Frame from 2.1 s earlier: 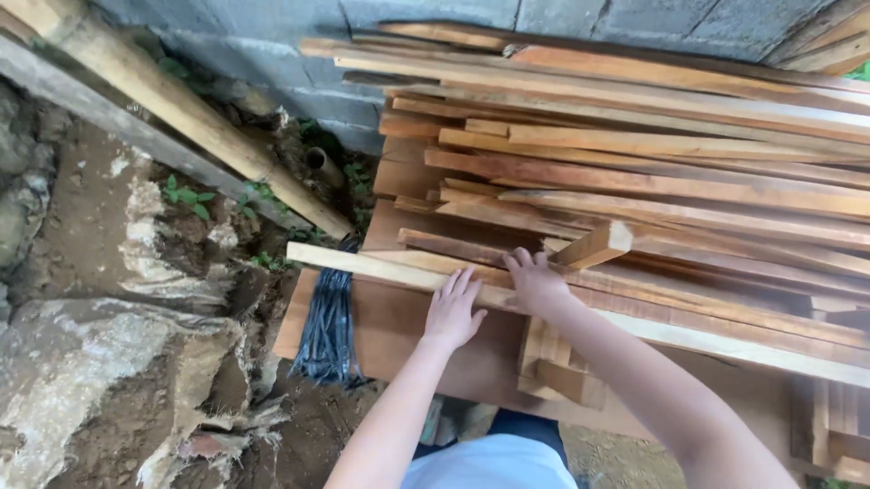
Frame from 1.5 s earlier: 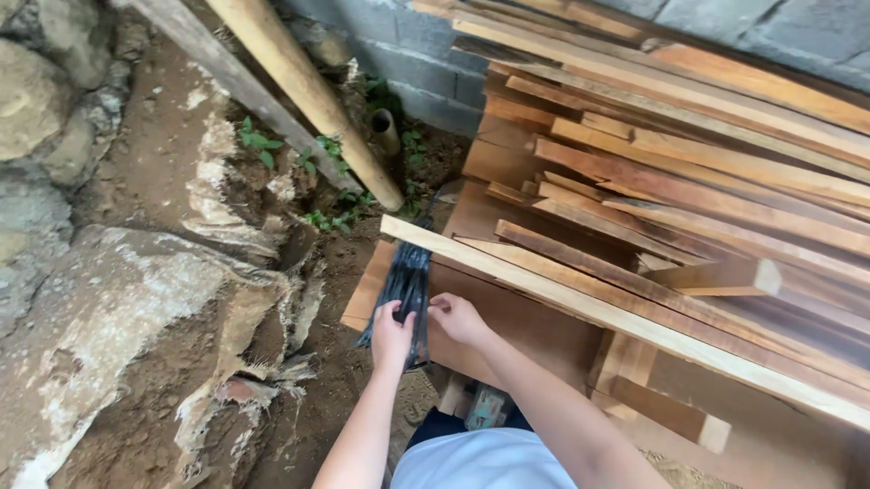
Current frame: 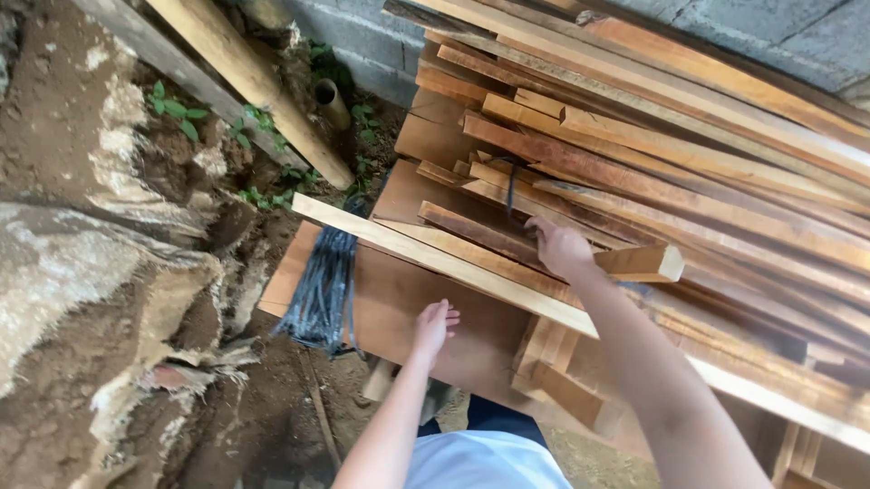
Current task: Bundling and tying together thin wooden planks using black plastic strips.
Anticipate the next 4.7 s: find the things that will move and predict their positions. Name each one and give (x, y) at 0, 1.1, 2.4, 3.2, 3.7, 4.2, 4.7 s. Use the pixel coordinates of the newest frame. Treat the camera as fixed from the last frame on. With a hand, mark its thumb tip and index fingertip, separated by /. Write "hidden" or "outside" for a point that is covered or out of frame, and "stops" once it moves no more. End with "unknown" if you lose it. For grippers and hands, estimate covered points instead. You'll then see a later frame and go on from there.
black plastic strip: (514, 197) (493, 317) (531, 274) (516, 266) (515, 259) (510, 262) (541, 286)
left hand: (444, 301)/(451, 307) (502, 304)/(502, 305) (523, 302)/(524, 305) (529, 263)/(542, 281) (528, 263)/(539, 283) (528, 261)/(541, 279) (551, 297)/(557, 303)
right hand: (540, 236)/(530, 227) (514, 241)/(535, 247) (550, 247)/(547, 244) (517, 261)/(504, 257) (495, 265)/(480, 251) (506, 222)/(492, 224) (543, 274)/(538, 260)

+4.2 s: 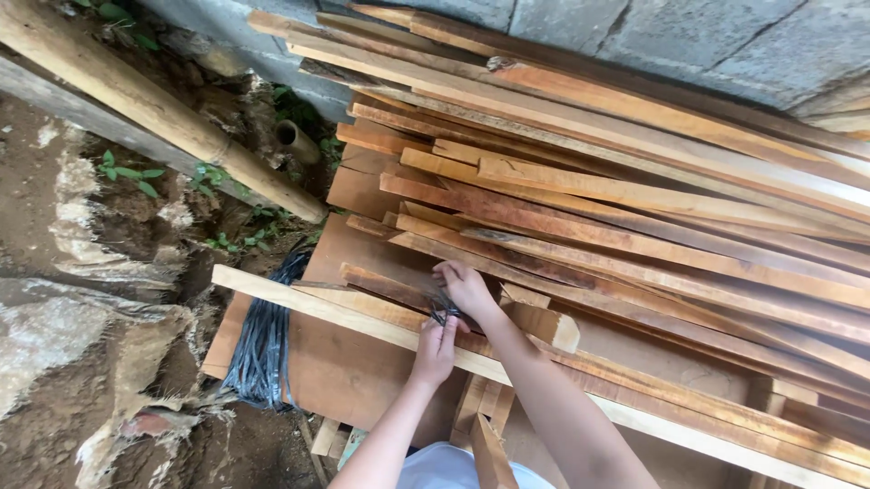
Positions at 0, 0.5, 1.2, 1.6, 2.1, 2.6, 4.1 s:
black plastic strip: (443, 314) (466, 342) (475, 340) (476, 333) stops
left hand: (451, 318)/(469, 334) (468, 358)/(479, 361) (491, 312)/(491, 300) (503, 300)/(487, 315) (462, 327)/(458, 330) (478, 322)/(474, 318) (473, 321)/(475, 318)
right hand: (445, 269)/(432, 271) (472, 327)/(468, 311) (478, 318)/(477, 318) (479, 316)/(476, 324) (485, 302)/(484, 317) (486, 301)/(485, 310) (485, 327)/(482, 323)

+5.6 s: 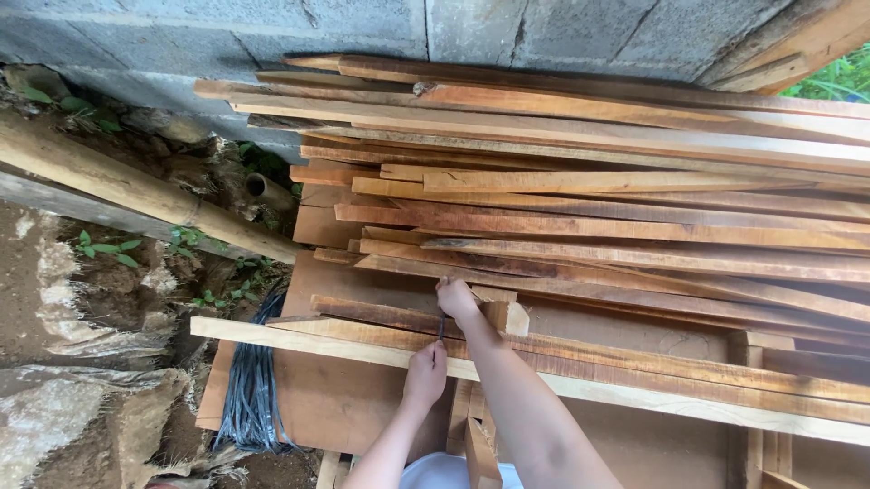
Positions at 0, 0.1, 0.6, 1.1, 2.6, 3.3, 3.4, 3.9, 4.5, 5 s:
left hand: (440, 347)/(442, 365) (440, 348)/(442, 364) (441, 348)/(452, 364) (442, 346)/(453, 360) (446, 361)/(448, 375) (447, 360)/(455, 375) (437, 362)/(445, 362) (438, 281)/(439, 298) (436, 318)/(438, 316) (441, 316)/(440, 315)
right hand: (444, 283)/(437, 293) (454, 256)/(440, 267) (441, 338)/(471, 303) (441, 317)/(442, 323) (448, 303)/(451, 315) (447, 314)/(444, 321) (449, 312)/(444, 318) (446, 314)/(441, 318) (446, 310)/(443, 317) (445, 308)/(447, 307)

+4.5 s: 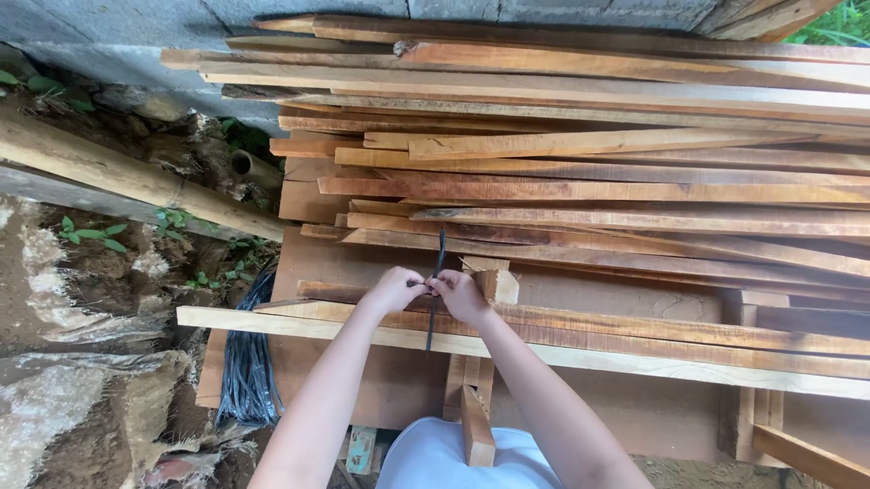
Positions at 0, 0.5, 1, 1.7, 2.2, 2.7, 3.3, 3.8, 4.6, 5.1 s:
left hand: (425, 291)/(426, 289) (429, 289)/(428, 287) (425, 290)/(427, 289) (427, 289)/(427, 288) (425, 287)/(427, 287) (429, 282)/(424, 288) (431, 268)/(425, 275) (427, 266)/(424, 272) (420, 269)/(422, 268) (415, 271)/(419, 270)
right hand: (434, 282)/(431, 290) (434, 281)/(436, 280) (437, 286)/(430, 288) (437, 292)/(438, 295) (442, 288)/(442, 291) (438, 296)/(444, 300) (440, 309)/(449, 316) (438, 284)/(438, 289) (445, 282)/(433, 279) (435, 275)/(432, 280)

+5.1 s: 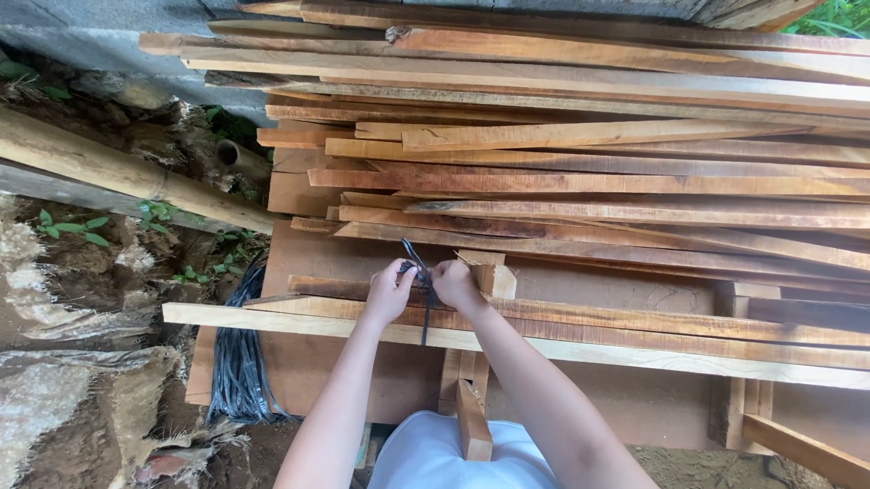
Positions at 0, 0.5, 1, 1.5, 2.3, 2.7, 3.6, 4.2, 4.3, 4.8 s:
left hand: (414, 272)/(418, 270) (416, 272)/(417, 272) (408, 293)/(393, 281) (428, 290)/(426, 288) (426, 314)/(434, 315) (415, 287)/(418, 297) (419, 291)/(425, 295) (418, 300)/(419, 300) (428, 291)/(424, 286) (423, 291)/(425, 290)
right hand: (433, 274)/(431, 280) (427, 232)/(424, 242) (431, 292)/(428, 291) (436, 285)/(437, 290) (426, 272)/(424, 276) (428, 282)/(425, 275) (428, 281)/(429, 295) (432, 284)/(429, 286) stops

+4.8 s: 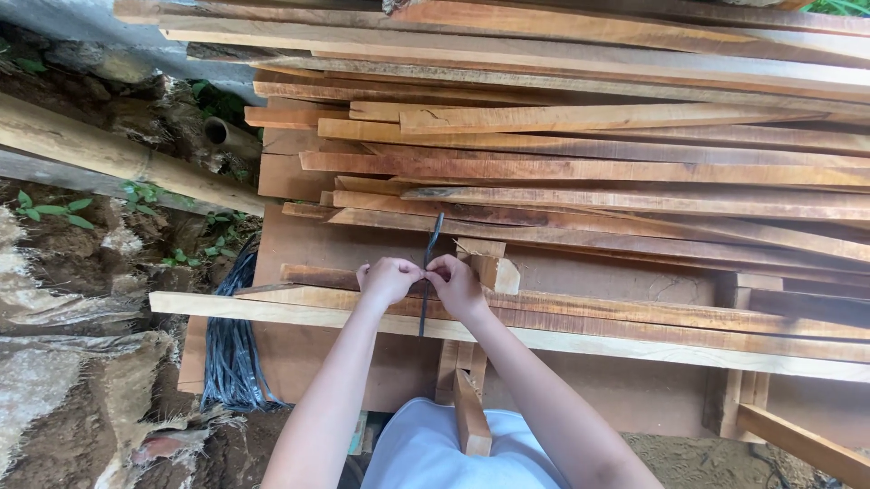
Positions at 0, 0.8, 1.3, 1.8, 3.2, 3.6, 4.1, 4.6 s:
left hand: (418, 276)/(420, 275) (420, 274)/(420, 275) (422, 274)/(422, 275) (421, 273)/(424, 276) (427, 260)/(420, 262) (427, 248)/(419, 249) (420, 264)/(415, 267) (415, 271)/(419, 276)
right hand: (427, 276)/(428, 270) (435, 278)/(434, 282) (432, 276)/(433, 282) (427, 284)/(434, 278) (434, 283)/(439, 289) (435, 293)/(443, 295) (427, 247)/(423, 262) (423, 247)/(418, 255)

